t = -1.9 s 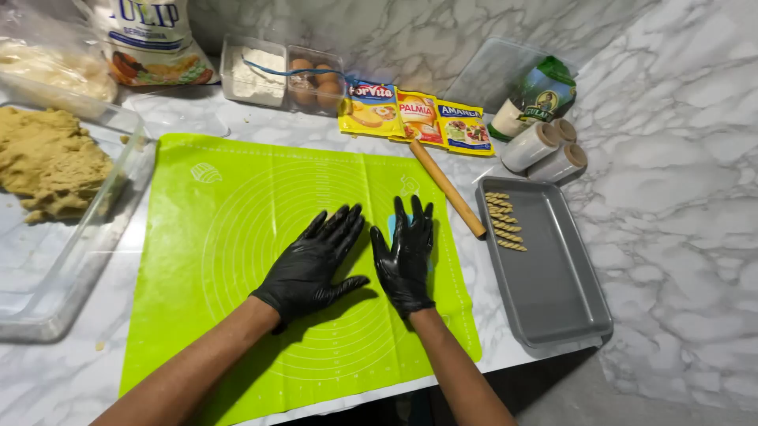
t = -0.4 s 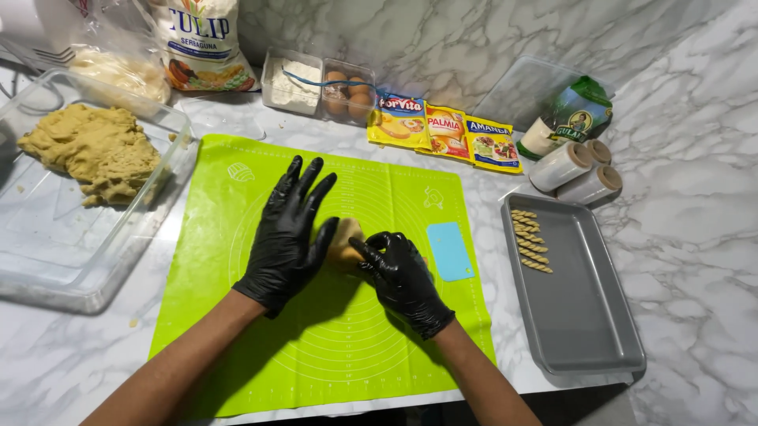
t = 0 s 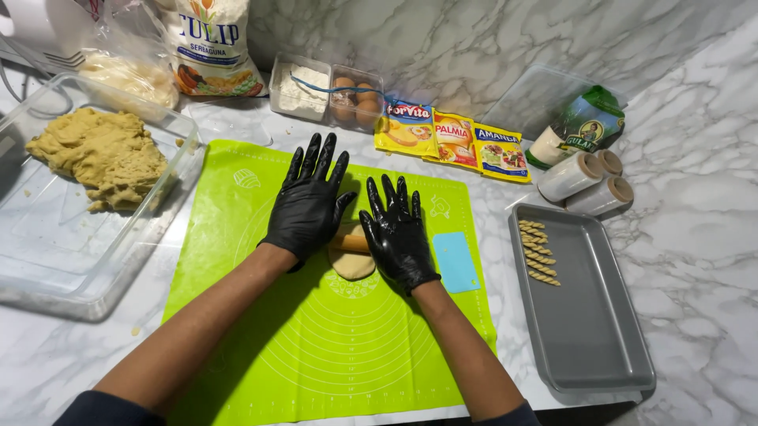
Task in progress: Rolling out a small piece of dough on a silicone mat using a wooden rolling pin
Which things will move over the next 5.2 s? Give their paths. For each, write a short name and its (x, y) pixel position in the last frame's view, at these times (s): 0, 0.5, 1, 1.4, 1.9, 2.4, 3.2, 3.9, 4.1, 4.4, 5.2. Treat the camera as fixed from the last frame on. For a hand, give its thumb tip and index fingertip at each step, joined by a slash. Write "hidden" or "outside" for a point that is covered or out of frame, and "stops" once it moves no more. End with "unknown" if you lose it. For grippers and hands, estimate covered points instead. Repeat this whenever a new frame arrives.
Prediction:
wooden rolling pin: (351, 243) (353, 227) (353, 273) (352, 217) (353, 253) (350, 235) (346, 220) (347, 254) (349, 215) (349, 242) (346, 262)
small piece of dough: (352, 252) (353, 249) (354, 251) (352, 248) (354, 247) (351, 247) (351, 251) (351, 235) (353, 216) (353, 231) (349, 254)
left hand: (353, 194)/(346, 155) (352, 163)/(340, 140) (353, 289)/(348, 234) (354, 151)/(338, 111) (358, 250)/(347, 197) (358, 220)/(347, 170) (349, 184)/(331, 141) (352, 256)/(336, 194) (358, 186)/(335, 134) (351, 242)/(341, 186) (340, 256)/(328, 204)
right hand: (364, 215)/(369, 181) (367, 183)/(377, 153) (367, 280)/(377, 240) (366, 173)/(380, 142) (361, 250)/(379, 209) (360, 225)/(374, 189) (358, 187)/(377, 159) (365, 253)/(382, 214) (366, 204)/(382, 171) (356, 254)/(370, 209) (366, 251)/(383, 220)

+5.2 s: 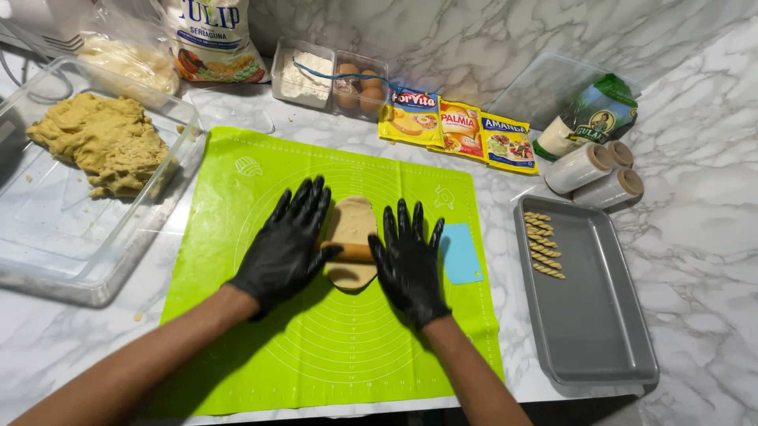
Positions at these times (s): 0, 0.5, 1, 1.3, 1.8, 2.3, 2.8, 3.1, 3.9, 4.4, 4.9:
wooden rolling pin: (348, 252) (354, 275) (351, 220) (354, 259) (349, 234) (349, 206) (353, 251) (353, 274) (351, 256) (350, 242) (354, 303)
left hand: (343, 246)/(330, 193) (341, 329)/(335, 258) (352, 185)/(332, 134) (351, 294)/(342, 225) (354, 232)/(341, 178) (349, 166)/(329, 125) (354, 210)/(348, 158) (355, 262)/(347, 206) (354, 244)/(343, 189) (352, 196)/(333, 147) (350, 351)/(346, 272)
right hand: (368, 241)/(386, 210) (360, 297)/(382, 251) (363, 194)/(382, 157) (367, 270)/(385, 224) (361, 227)/(378, 183) (360, 172)/(382, 136) (371, 207)/(389, 170) (357, 248)/(380, 208) (355, 242)/(377, 200) (360, 204)/(380, 169) (350, 336)/(376, 269)

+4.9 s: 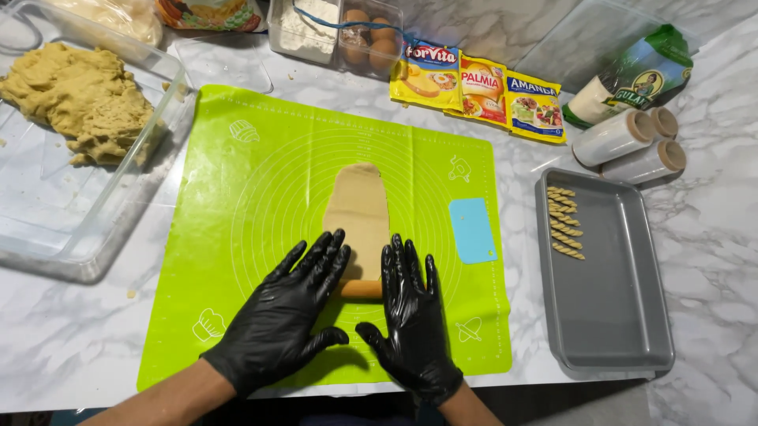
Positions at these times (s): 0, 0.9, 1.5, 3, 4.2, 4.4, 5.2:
wooden rolling pin: (359, 289) (351, 266) (351, 267) (355, 200) (356, 174) (355, 205) (356, 195)
left hand: (353, 339)/(351, 255) (347, 267)/(340, 204) (337, 283)/(339, 217) (352, 130)/(322, 77) (353, 95)/(331, 50) (354, 176)/(346, 120) (361, 173)/(355, 117)
right hand: (353, 324)/(383, 253) (358, 259)/(377, 201) (349, 270)/(366, 209) (363, 149)/(378, 104) (369, 119)/(386, 77) (358, 181)/(375, 127) (363, 172)/(379, 121)

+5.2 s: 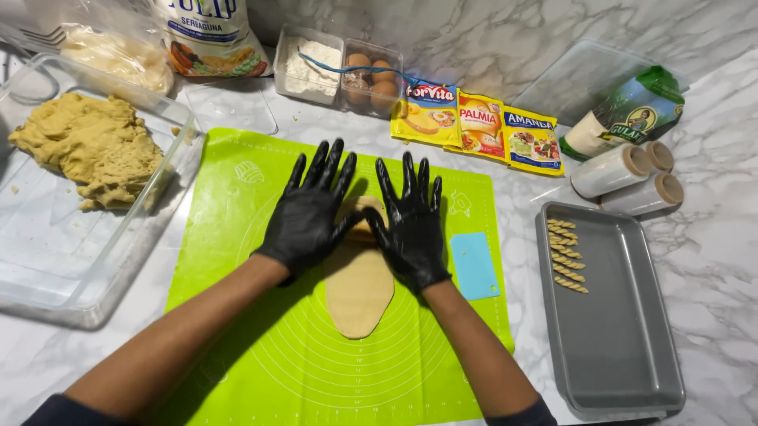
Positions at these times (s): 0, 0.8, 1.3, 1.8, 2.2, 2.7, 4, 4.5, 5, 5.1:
wooden rolling pin: (359, 234) (359, 207) (362, 217) (369, 285) (368, 253) (369, 291) (359, 249) (356, 301) (352, 281) (351, 296)
left hand: (364, 213)/(357, 159) (363, 159)/(340, 111) (371, 189)/(349, 134) (360, 385)/(346, 283) (369, 240)/(353, 185) (364, 289)/(350, 221) (359, 201)/(337, 139) (354, 349)/(338, 260) (350, 296)/(337, 222) (345, 336)/(336, 254)
right hand: (365, 212)/(380, 163) (363, 192)/(377, 144) (375, 193)/(379, 151) (367, 337)/(391, 275) (373, 229)/(394, 187) (387, 266)/(408, 224) (367, 205)/(386, 160) (352, 325)/(364, 254) (350, 293)/(366, 226) (346, 319)/(363, 249)

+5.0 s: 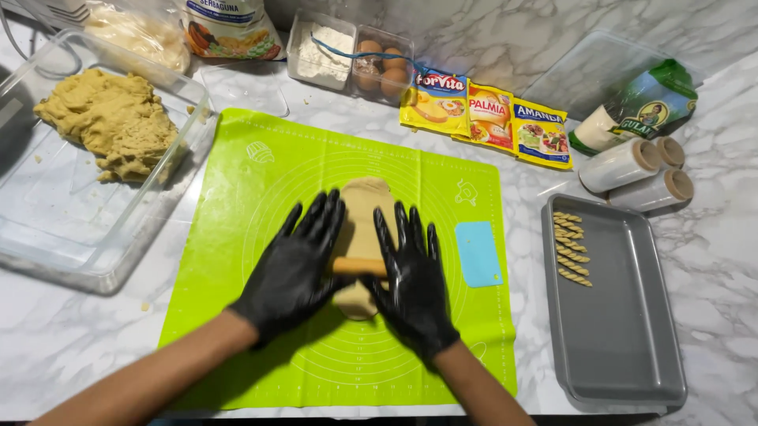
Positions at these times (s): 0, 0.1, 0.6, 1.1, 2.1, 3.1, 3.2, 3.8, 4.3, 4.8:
wooden rolling pin: (358, 266) (356, 278) (350, 271) (352, 227) (367, 220) (367, 237) (367, 236) (364, 286) (361, 321) (338, 335)
left hand: (355, 281)/(344, 208) (348, 317)/(343, 237) (347, 287)/(330, 209) (355, 179)/(331, 120) (376, 180)/(348, 118) (360, 262)/(354, 198) (367, 211)/(361, 149) (362, 289)/(359, 223) (364, 308)/(358, 234) (305, 242)/(306, 197)
right hand: (355, 278)/(373, 212) (350, 301)/(369, 233) (346, 290)/(362, 222) (362, 183)/(379, 136) (376, 185)/(395, 139) (365, 240)/(377, 191) (383, 196)/(399, 153) (379, 264)/(392, 221) (368, 291)/(389, 239) (379, 350)/(382, 326)

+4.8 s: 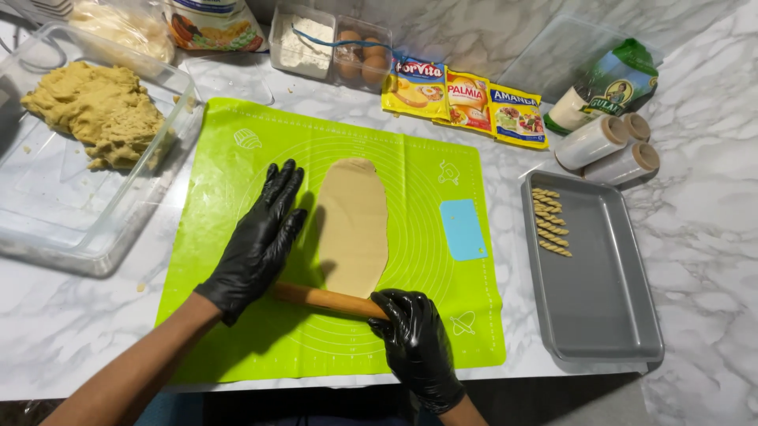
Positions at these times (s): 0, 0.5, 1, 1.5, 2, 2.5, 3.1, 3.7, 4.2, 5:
wooden rolling pin: (335, 303) (437, 221) (435, 224) (435, 224) (435, 224) (435, 224) (435, 224) (440, 227) (379, 208) (356, 193)
left hand: (299, 217)/(298, 174) (364, 271)/(366, 204) (355, 267)/(357, 203) (353, 269)/(351, 200) (352, 236)/(349, 187) (333, 202)/(329, 160) (328, 195)/(325, 157) (352, 262)/(365, 216) (323, 185)/(334, 151) (353, 165)/(342, 123)
right hand: (374, 317)/(377, 294) (442, 243)/(450, 220) (367, 252)/(371, 214) (368, 244)/(378, 201) (304, 65)/(299, 30) (320, 58)/(310, 55) (357, 109)/(357, 100) (418, 216)/(412, 204) (381, 222)/(389, 194) (354, 167)/(363, 130)

